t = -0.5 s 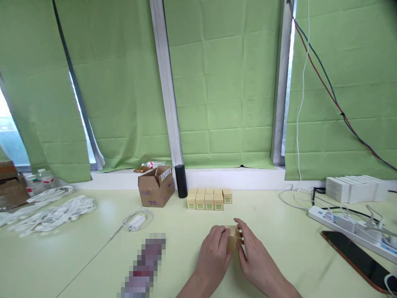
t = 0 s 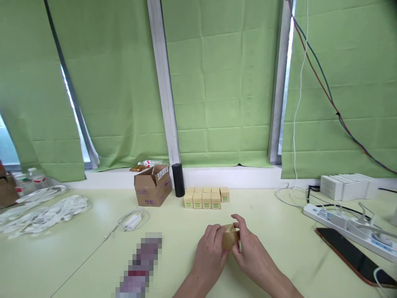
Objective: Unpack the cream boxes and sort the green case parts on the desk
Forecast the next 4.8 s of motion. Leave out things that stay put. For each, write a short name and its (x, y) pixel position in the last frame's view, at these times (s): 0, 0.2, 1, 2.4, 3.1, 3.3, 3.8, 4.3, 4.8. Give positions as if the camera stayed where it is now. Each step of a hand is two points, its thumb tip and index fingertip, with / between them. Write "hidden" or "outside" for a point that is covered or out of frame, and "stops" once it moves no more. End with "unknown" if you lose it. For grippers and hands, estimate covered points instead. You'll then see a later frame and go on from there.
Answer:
cream carton with green label: (229, 238) (230, 236) (230, 233) (224, 224) (215, 216) (218, 217) (230, 227) stops
green case cap: hidden hidden (229, 230) (248, 226) (250, 230) (252, 228) stops
clear plastic case shell: hidden hidden hidden (243, 231) (248, 237) (250, 236) hidden hidden hidden
left hand: (219, 250)/(228, 231) (221, 248)/(224, 227) (222, 245)/(226, 219) (215, 235)/(223, 216) (212, 221)/(211, 216) (212, 220)/(217, 218) (220, 225)/(223, 224) (228, 238)/(222, 219) (227, 237)/(222, 219)
right hand: (237, 242)/(231, 218) (244, 226)/(241, 212) (253, 238)/(235, 222) (253, 218)/(253, 228) (255, 224)/(253, 226) (251, 226)/(246, 224) (235, 233)/(229, 230) (239, 232)/(233, 227) (236, 234)/(233, 226)

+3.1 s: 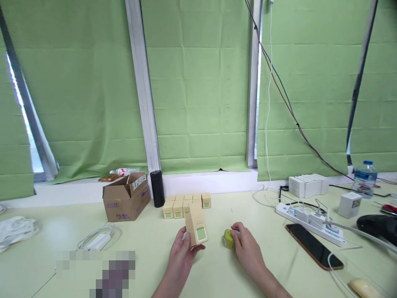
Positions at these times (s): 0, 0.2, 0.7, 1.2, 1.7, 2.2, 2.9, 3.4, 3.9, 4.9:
cream carton with green label: (195, 226) (198, 227) (210, 237) (213, 233) (212, 235) (215, 233) (215, 232) (216, 235) (217, 239) (205, 240)
left hand: (191, 232)/(192, 227) (191, 232)/(197, 228) (200, 236)/(203, 234) (207, 249)/(203, 228) (206, 248)/(202, 229) (209, 264)/(201, 229) (206, 248)/(200, 232) (204, 246)/(199, 231) (209, 249)/(201, 230) (185, 243)/(192, 242)
right hand: (235, 229)/(233, 233) (230, 233)/(226, 231) (215, 242)/(209, 240) (218, 240)/(214, 235) (216, 243)/(214, 235) unknown

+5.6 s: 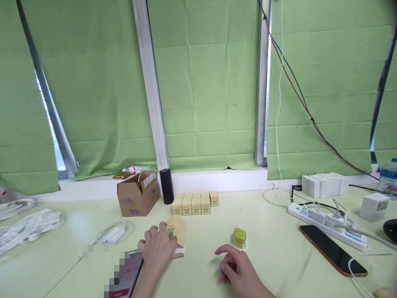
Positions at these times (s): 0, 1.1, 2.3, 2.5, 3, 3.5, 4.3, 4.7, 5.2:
green case cap: (239, 234) (239, 234) (222, 245) (223, 249) (219, 243) (198, 231) (206, 236) stops
clear plastic case shell: (239, 243) (239, 243) (222, 253) (222, 253) (222, 252) (225, 238) (247, 228) (237, 227) (227, 241)
white case insert: hidden hidden hidden hidden hidden (203, 233) (211, 238) stops
left hand: (169, 234)/(167, 227) (180, 244)/(176, 229) (217, 256)/(219, 236) (220, 249)/(223, 244) (214, 235)/(216, 241) (196, 223)/(195, 231) (204, 229)/(202, 236) stops
right hand: (218, 265)/(216, 258) (244, 228)/(241, 223) (226, 261)/(222, 240) (227, 265)/(222, 244) (221, 257)/(217, 243) (227, 239)/(225, 230) (247, 228)/(240, 221) (244, 225)/(238, 218) (233, 252)/(232, 238)

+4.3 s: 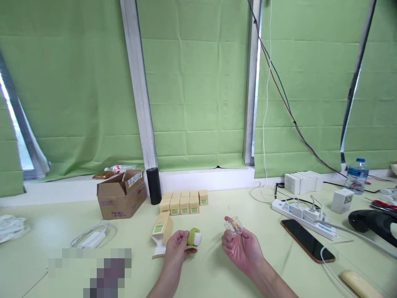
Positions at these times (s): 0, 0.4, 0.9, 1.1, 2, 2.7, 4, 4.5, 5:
green case cap: (192, 238) (193, 238) (193, 238) (192, 238) (191, 237) (193, 238) (212, 242) stops
clear plastic case shell: (233, 226) (224, 226) (213, 240) (221, 235) (241, 223) hidden (239, 224) stops
white case insert: (198, 238) (198, 239) (198, 240) (197, 240) (196, 237) (197, 240) (205, 243) (206, 245) (209, 247)
left hand: (191, 230)/(189, 237) (191, 229)/(190, 237) (192, 230)/(190, 238) (192, 229)/(190, 237) (192, 230)/(189, 238) (198, 234)/(193, 236) (202, 251)/(205, 239) (203, 249)/(210, 236) (206, 252)/(216, 236)
right hand: (234, 226)/(227, 220) (231, 224)/(225, 217) (220, 251)/(219, 238) (222, 243)/(227, 221) (245, 230)/(239, 214) (225, 238)/(223, 218) (207, 255)/(215, 228) (212, 242)/(209, 234) (212, 244)/(203, 232)

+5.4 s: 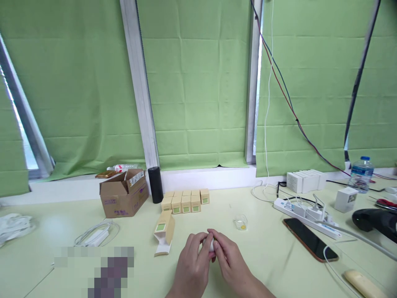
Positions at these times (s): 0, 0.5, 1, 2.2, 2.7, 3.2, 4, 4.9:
green case cap: (215, 238) (215, 236) (215, 235) (244, 210) (235, 216) (215, 234) (214, 238) (212, 245)
white case insert: (212, 245) (211, 241) (195, 229) (226, 223) stops
small yellow loop pin: hidden hidden hidden hidden hidden (215, 235) (209, 239) (207, 245)
left hand: (206, 248)/(218, 232) (206, 246)/(214, 236) (196, 229)/(196, 223) (226, 228)/(228, 222) (223, 228)/(222, 213) (202, 243)/(208, 228) (210, 238)/(214, 255) (205, 244)/(208, 251)
right hand: (213, 241)/(204, 230) (213, 237)/(204, 233) (213, 244)/(212, 228) (245, 212)/(243, 206) (236, 219)/(234, 209) (215, 241)/(214, 223) (215, 249)/(213, 230) (213, 254)/(207, 233)

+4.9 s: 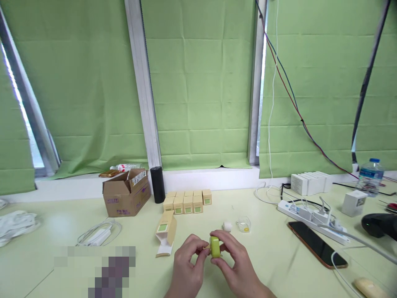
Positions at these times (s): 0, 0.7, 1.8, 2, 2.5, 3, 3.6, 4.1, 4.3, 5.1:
green case cap: (215, 247) (216, 243) (215, 249) (215, 249) (214, 246) (212, 244) (192, 223) (185, 220) (184, 219) (194, 230)
small yellow loop pin: (209, 247) (215, 243) hidden hidden (214, 246) (213, 244) (218, 240) (218, 232) hidden hidden
left hand: (207, 246)/(211, 253) (207, 248)/(207, 229) (205, 253)/(214, 241) (205, 252)/(214, 241) (207, 250)/(212, 240) (204, 248)/(209, 237) (190, 224)/(192, 228) (184, 222)/(186, 227) (188, 224)/(187, 229) (188, 236)/(193, 243)
right hand: (215, 256)/(210, 235) (219, 254)/(213, 225) (224, 246)/(215, 251) (223, 246)/(217, 254) (224, 249)/(216, 254) (224, 251)/(216, 254) (229, 246)/(220, 249) (224, 234)/(219, 239) (221, 226)/(215, 233) (217, 233)/(212, 236)

